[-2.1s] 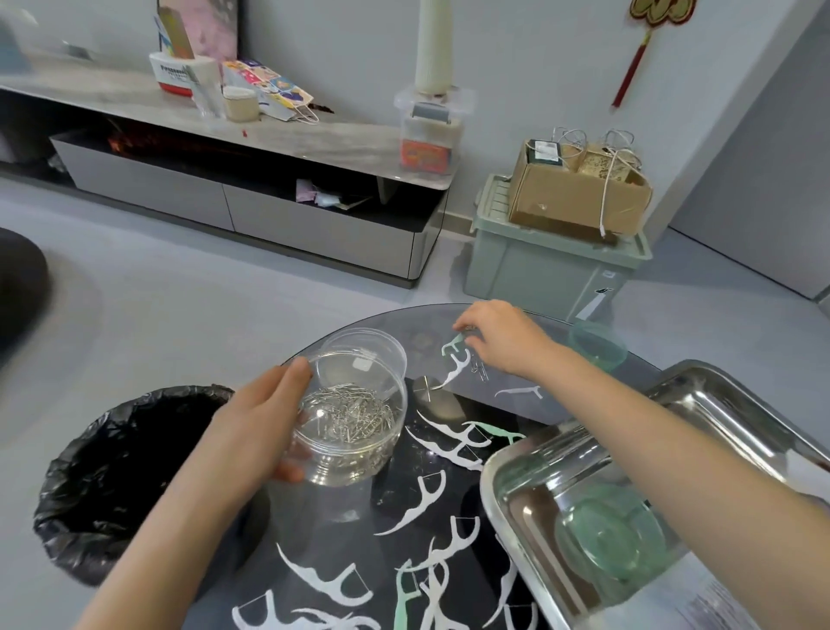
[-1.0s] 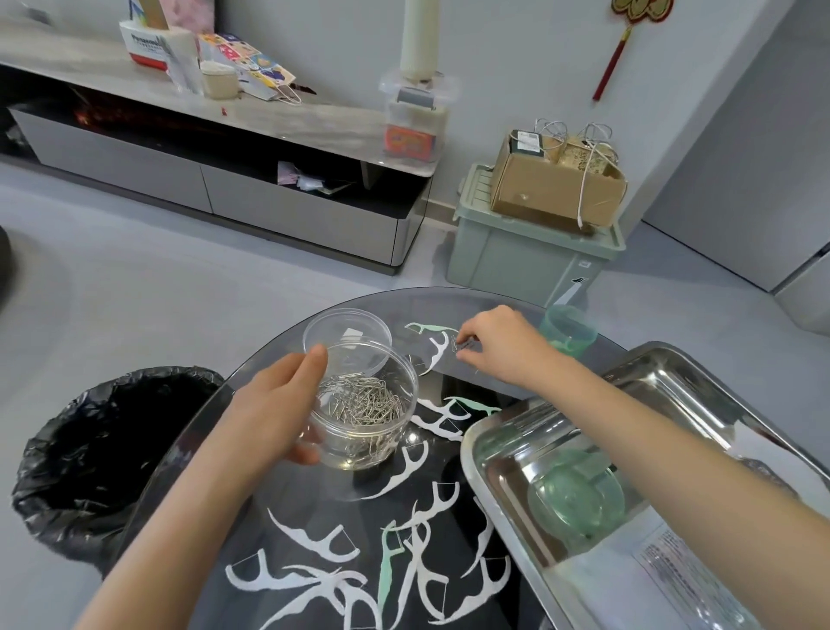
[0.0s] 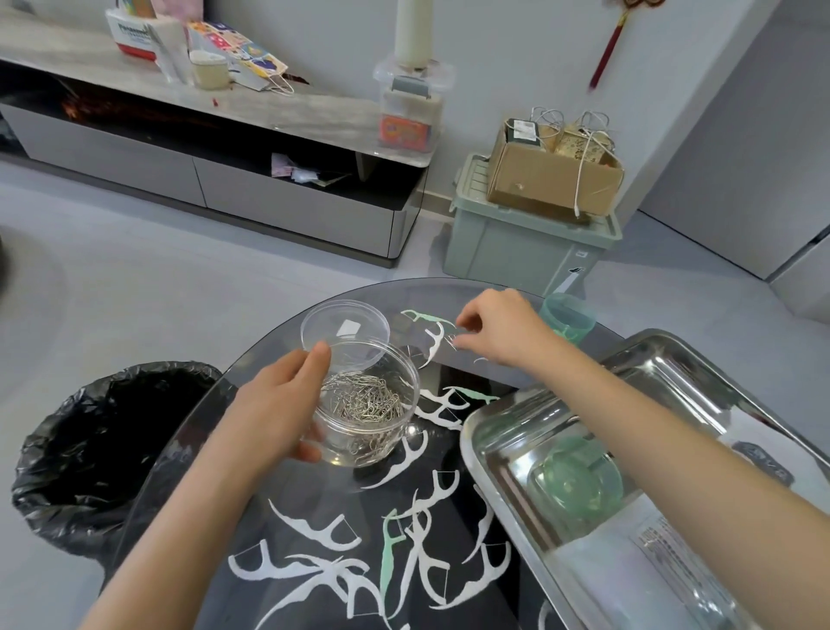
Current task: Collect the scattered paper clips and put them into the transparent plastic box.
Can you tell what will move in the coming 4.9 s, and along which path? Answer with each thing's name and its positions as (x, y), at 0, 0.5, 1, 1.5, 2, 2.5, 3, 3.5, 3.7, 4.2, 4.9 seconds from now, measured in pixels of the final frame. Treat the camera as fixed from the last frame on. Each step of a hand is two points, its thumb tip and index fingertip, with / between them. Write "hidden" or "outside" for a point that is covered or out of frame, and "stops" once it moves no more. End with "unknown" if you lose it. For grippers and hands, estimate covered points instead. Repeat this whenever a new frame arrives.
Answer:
clear plastic box of paper clips: (359, 404) (361, 401) (378, 417) (360, 533) (226, 587) outside outside outside (450, 621) (510, 576) outside
steel tray: (645, 483) (645, 483) (645, 483) (641, 465) (661, 445) (484, 414) (380, 480) (359, 538) stops
white bag of straws: (694, 535) (694, 535) (694, 535) (719, 529) (763, 522) (585, 488) (429, 509) (454, 539) stops
shallow green lid: (577, 481) (577, 481) (577, 481) (578, 477) (609, 475) (404, 476) (291, 519) (289, 525) (288, 527) stops
white floss pick: hidden hidden hidden (619, 440) (629, 422) (435, 384) (313, 428) hidden hidden hidden (327, 433)
silver paper clip: (453, 339) (442, 316) hidden hidden hidden hidden hidden hidden hidden hidden hidden
left hand: (330, 336)/(346, 366) (327, 333)/(343, 365) (345, 342)/(355, 364) (309, 448)/(332, 457) (137, 511)/(203, 501) outside/(43, 543) outside (209, 550)/(283, 542) (395, 529)/(420, 519) (481, 490)/(488, 492) (467, 538)/(478, 542)
right hand: (453, 334)/(454, 326) (455, 319)/(437, 316) (506, 431)/(504, 415) (571, 593)/(543, 546) outside/(588, 604) outside outside outside (648, 612)/(616, 582) (621, 553)/(621, 567) (629, 562)/(635, 585)

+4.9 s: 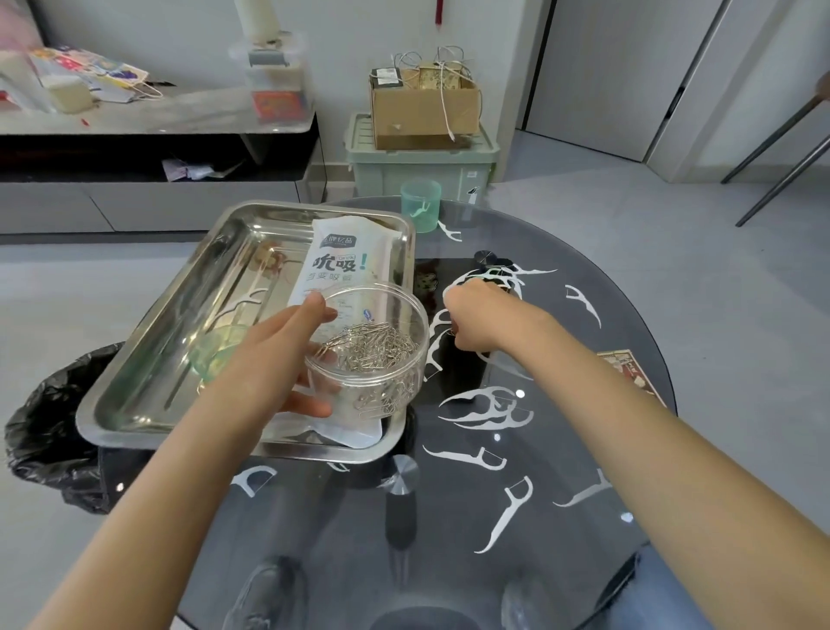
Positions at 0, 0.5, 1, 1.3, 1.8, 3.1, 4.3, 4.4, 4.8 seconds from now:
clear plastic box of paper clips: (367, 351) (361, 361) (344, 373) (351, 366) (362, 360) (390, 356) (399, 363) (405, 363) (398, 327)
left hand: (317, 286)/(342, 307) (309, 297)/(334, 317) (288, 303)/(312, 323) (296, 299)/(319, 316) (307, 297)/(326, 311) (343, 279)/(363, 306) (355, 288)/(372, 311) (361, 287)/(379, 309) (355, 262)/(375, 285)
right hand: (475, 320)/(470, 322) (457, 347)/(460, 330) (456, 341)/(470, 334) (458, 343)/(467, 328) (459, 342)/(461, 330) (491, 366)/(466, 358) (489, 337)/(483, 343) (465, 309)/(462, 308) (527, 280)/(503, 273)

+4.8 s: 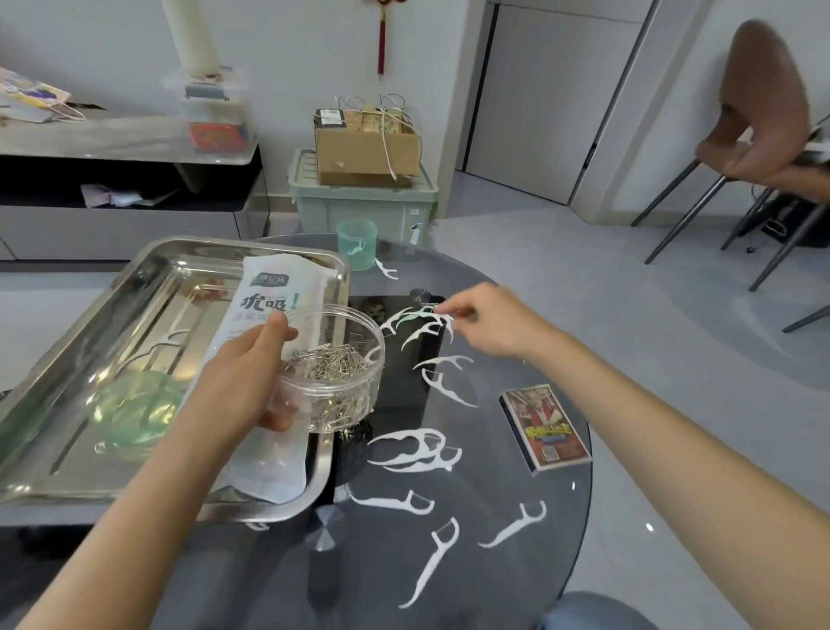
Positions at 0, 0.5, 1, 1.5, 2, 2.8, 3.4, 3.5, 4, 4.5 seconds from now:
clear plastic box of paper clips: (326, 369) (300, 325) (296, 313) (307, 320) (312, 319) (326, 331) (335, 338) stops
white floss pick: hidden hidden (435, 335) (435, 335) (435, 335) (435, 335) (435, 335) (438, 332) (451, 319) (441, 331)
silver paper clip: hidden hidden (426, 301) (411, 291) (438, 297) (441, 299) (389, 271) hidden hidden hidden
left hand: (279, 305)/(304, 327) (266, 261)/(288, 290) (259, 258)/(282, 278) (268, 274)/(291, 288) (276, 258)/(296, 281) (293, 272)/(311, 295) (301, 275)/(318, 300) (297, 278)/(318, 297) stops
right hand: (454, 318)/(433, 311) (455, 320)/(432, 322) (447, 303)/(433, 303) (438, 294)/(425, 299) (459, 299)/(453, 294) (460, 310)/(457, 301) (392, 274)/(382, 277) (426, 318)/(411, 318) (455, 334)/(450, 332) (465, 347)/(458, 344)

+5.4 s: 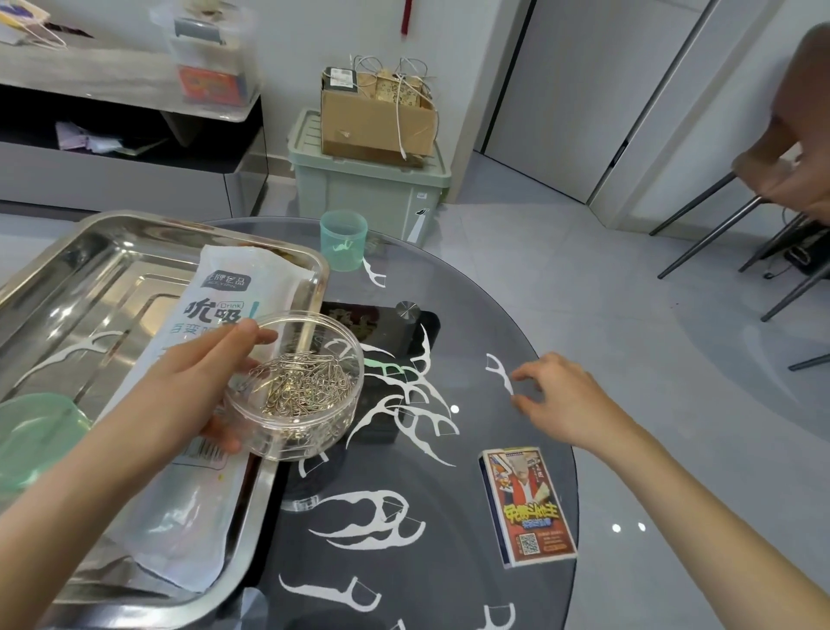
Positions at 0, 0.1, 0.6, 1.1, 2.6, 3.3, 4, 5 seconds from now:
clear plastic box of paper clips: (296, 387) (295, 390) (328, 407) (354, 411) (373, 342) outside outside outside
steel tray: (130, 405) (130, 405) (130, 405) (130, 405) (130, 405) (152, 401) (347, 448) (390, 446)
white bag of straws: (192, 413) (192, 413) (192, 413) (192, 413) (192, 413) (185, 408) (394, 482) (424, 467)
shallow green lid: (35, 442) (35, 442) (35, 442) (35, 442) (35, 442) (50, 462) (236, 539) (244, 529)
red card box: (528, 505) (528, 505) (528, 505) (481, 482) (444, 509) (444, 509) hidden hidden
white floss pick: (74, 349) (74, 349) (74, 349) (74, 349) (74, 349) (147, 389) (236, 438) hidden
left hand: (253, 314)/(285, 327) (254, 317)/(287, 330) (296, 342)/(314, 347) (318, 356)/(328, 359) (415, 402)/(349, 293) outside outside outside
right hand: (513, 390)/(509, 369) (498, 390)/(496, 370) (459, 408)/(471, 386) (462, 496)/(477, 431) (444, 283)/(427, 326) (278, 390)/(277, 408) (480, 496)/(493, 527) (121, 298)/(151, 259)

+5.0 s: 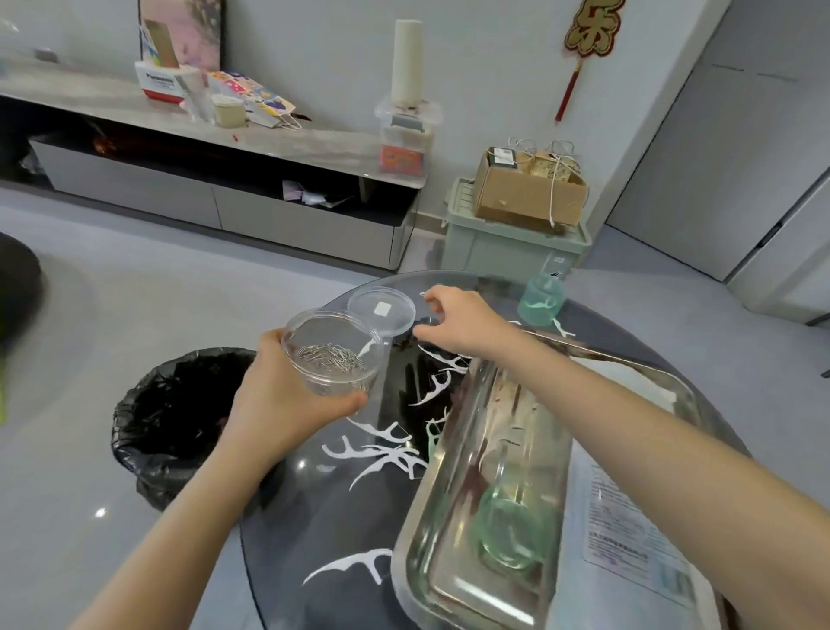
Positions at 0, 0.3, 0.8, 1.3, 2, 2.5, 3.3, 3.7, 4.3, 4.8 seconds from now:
clear plastic box of paper clips: (332, 356) (336, 342) (346, 336) (434, 389) (442, 382) (459, 391) (429, 393) (446, 397) (465, 398) (479, 411)
clear round lid: (381, 310) (372, 304) (432, 298) (485, 363) (457, 360) (474, 378) (451, 352) (465, 356) (493, 371) (507, 378)
left hand: (368, 393)/(298, 325) (369, 376)/(304, 313) (382, 381)/(312, 304) (466, 462)/(414, 344) (484, 456)/(432, 333) (499, 470)/(440, 325) (395, 311)/(465, 322) (397, 308)/(468, 309) (414, 319)/(473, 316) (426, 332)/(499, 340)
right hand: (414, 325)/(424, 298) (349, 330)/(384, 279) (420, 341)/(420, 247) (509, 431)/(439, 296) (417, 435)/(402, 285) (438, 459)/(403, 302) (410, 371)/(391, 249) (436, 369)/(420, 275) (482, 391)/(469, 273) (456, 391)/(465, 287)

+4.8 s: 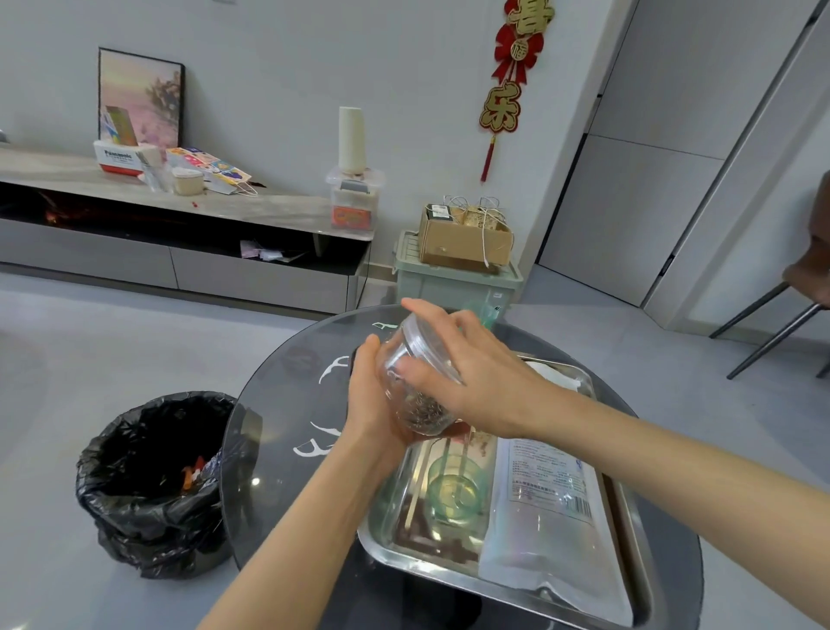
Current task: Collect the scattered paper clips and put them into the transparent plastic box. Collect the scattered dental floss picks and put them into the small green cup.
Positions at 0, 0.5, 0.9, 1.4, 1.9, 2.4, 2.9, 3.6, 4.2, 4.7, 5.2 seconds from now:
clear plastic box of paper clips: (419, 383) (423, 291) (417, 303) (419, 312) stops
clear round lid: (432, 349) (430, 272) (416, 288) (420, 299) stops
steel tray: (503, 491) (503, 491) (503, 491) (503, 491) (503, 491) (503, 491) (466, 456) (479, 462) stops
white bag of straws: (551, 496) (551, 496) (551, 496) (551, 496) (551, 496) (551, 496) (517, 465) (540, 463) stops
shallow green lid: (455, 491) (455, 491) (455, 491) (455, 491) (455, 491) (453, 481) (451, 478) (442, 398) (435, 399) (442, 412) (442, 412)
small green cup: hidden (476, 321) (476, 321) (476, 321) (476, 321) (476, 321) (476, 321) (476, 321) (476, 317) (432, 328) (313, 365)
green floss pick: (388, 325) (388, 325) (386, 340) (383, 358) (367, 379) (367, 379) (367, 379) (367, 379) (367, 379) hidden hidden
left hand: (376, 332)/(432, 336) (373, 328)/(381, 322) (402, 325)/(405, 321) (379, 352)/(363, 364) (409, 410)/(410, 392) (482, 508)/(480, 436) (500, 516)/(475, 442) (474, 416)/(458, 369) (462, 402)/(446, 369) (460, 368)/(426, 313) (335, 389)/(303, 357)
right hand: (397, 361)/(400, 293) (403, 287)/(424, 244) (397, 310)/(409, 268) (413, 333)/(409, 311) (496, 447)/(486, 421) (635, 551)/(603, 460) (590, 536)/(582, 485) (544, 364)/(534, 347) (462, 319)/(480, 296) (416, 335)/(417, 297) (358, 403)/(340, 363)

